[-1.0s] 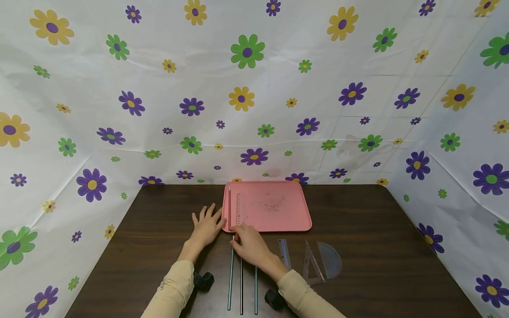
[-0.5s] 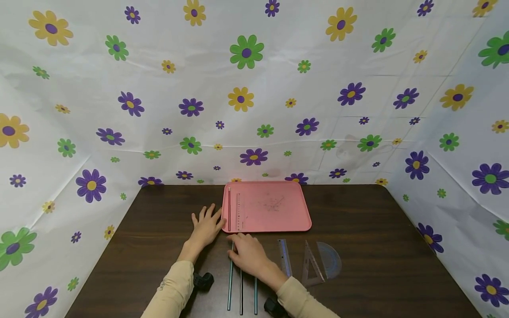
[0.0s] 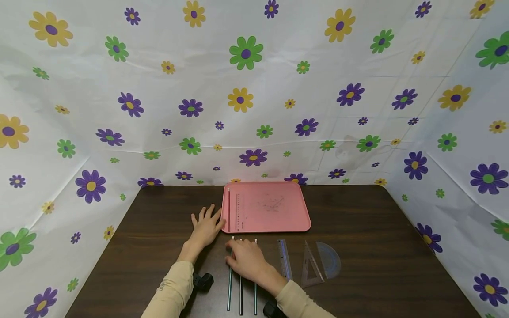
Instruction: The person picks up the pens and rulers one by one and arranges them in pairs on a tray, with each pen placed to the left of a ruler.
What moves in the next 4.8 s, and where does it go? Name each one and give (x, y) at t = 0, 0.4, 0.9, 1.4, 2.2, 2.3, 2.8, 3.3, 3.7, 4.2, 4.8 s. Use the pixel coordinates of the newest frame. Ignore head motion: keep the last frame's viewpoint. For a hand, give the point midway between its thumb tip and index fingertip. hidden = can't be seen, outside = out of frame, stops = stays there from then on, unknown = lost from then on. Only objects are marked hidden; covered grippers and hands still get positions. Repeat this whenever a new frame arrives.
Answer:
green striped pencil: (231, 275) (231, 275) (230, 275) (231, 275) (232, 270) (231, 270) (231, 266) (236, 260) (239, 258) (242, 250) (247, 236)
right hand: (229, 255) (228, 260) (229, 268) (231, 267) (230, 257) (230, 256) (231, 253) (234, 249) (238, 246) (242, 239) (245, 230)

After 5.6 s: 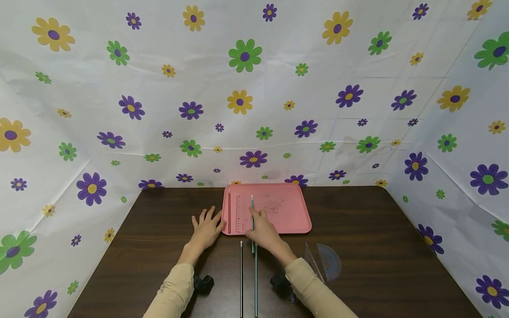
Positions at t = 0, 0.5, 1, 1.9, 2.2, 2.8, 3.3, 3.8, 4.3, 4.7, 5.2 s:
green striped pencil: (253, 224) (254, 221) (255, 218) (253, 214) (252, 214) (251, 212) stops

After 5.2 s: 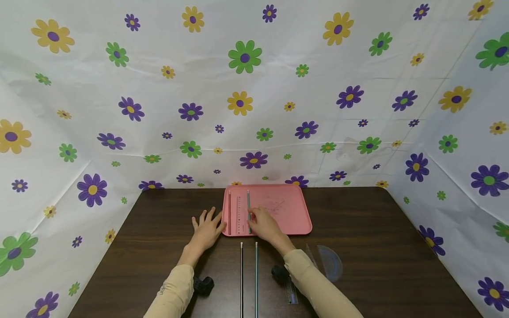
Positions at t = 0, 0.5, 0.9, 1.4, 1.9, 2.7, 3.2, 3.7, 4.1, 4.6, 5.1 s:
clear bluish ruler: (291, 294) (291, 294) (291, 294) (291, 294) (291, 294) (291, 294) (291, 294) (289, 278) (287, 276) (288, 267) (283, 264)
right hand: (251, 217) (252, 219) (256, 224) (264, 233) (268, 240) (276, 253) (280, 260) (280, 262) (279, 259) (280, 247) (278, 242)

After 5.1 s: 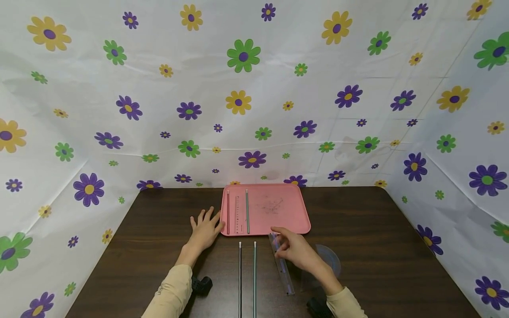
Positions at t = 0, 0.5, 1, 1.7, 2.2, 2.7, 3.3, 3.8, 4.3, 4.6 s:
clear bluish ruler: (282, 263) (279, 256) (276, 247) (271, 237) (268, 227) (263, 219) (262, 215) (259, 213) stops
right hand: (277, 242) (276, 235) (274, 225) (272, 216) (269, 214) (267, 212) (267, 202) (265, 201) (262, 207) (261, 209)

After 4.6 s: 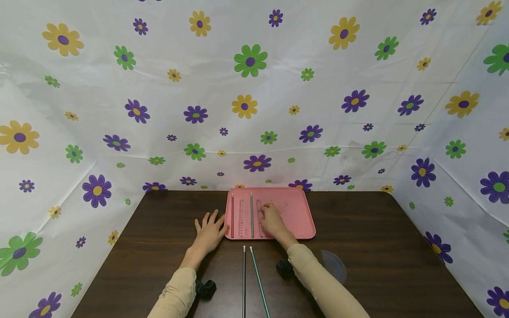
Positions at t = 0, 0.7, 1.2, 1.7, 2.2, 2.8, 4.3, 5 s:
black striped pencil: (244, 284) (244, 284) (244, 284) (244, 284) (244, 284) (244, 284) (248, 281) (260, 260)
right hand: (265, 213) (263, 215) (261, 218) (257, 226) (247, 239) (242, 257) (245, 258) (256, 238)

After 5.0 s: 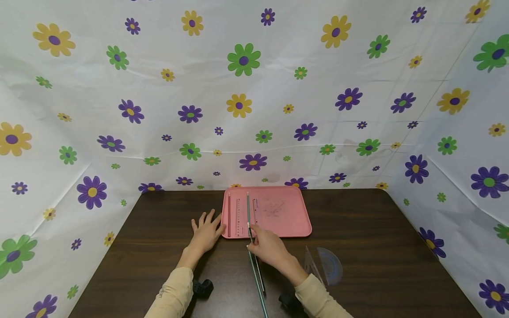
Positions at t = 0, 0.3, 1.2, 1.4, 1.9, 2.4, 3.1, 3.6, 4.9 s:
black striped pencil: (256, 259) (262, 248) (269, 222) (269, 219) (270, 217) (266, 216) stops
right hand: (253, 237) (260, 226) (269, 206) (269, 203) (271, 202) (267, 202) (267, 206) (266, 207) (272, 219)

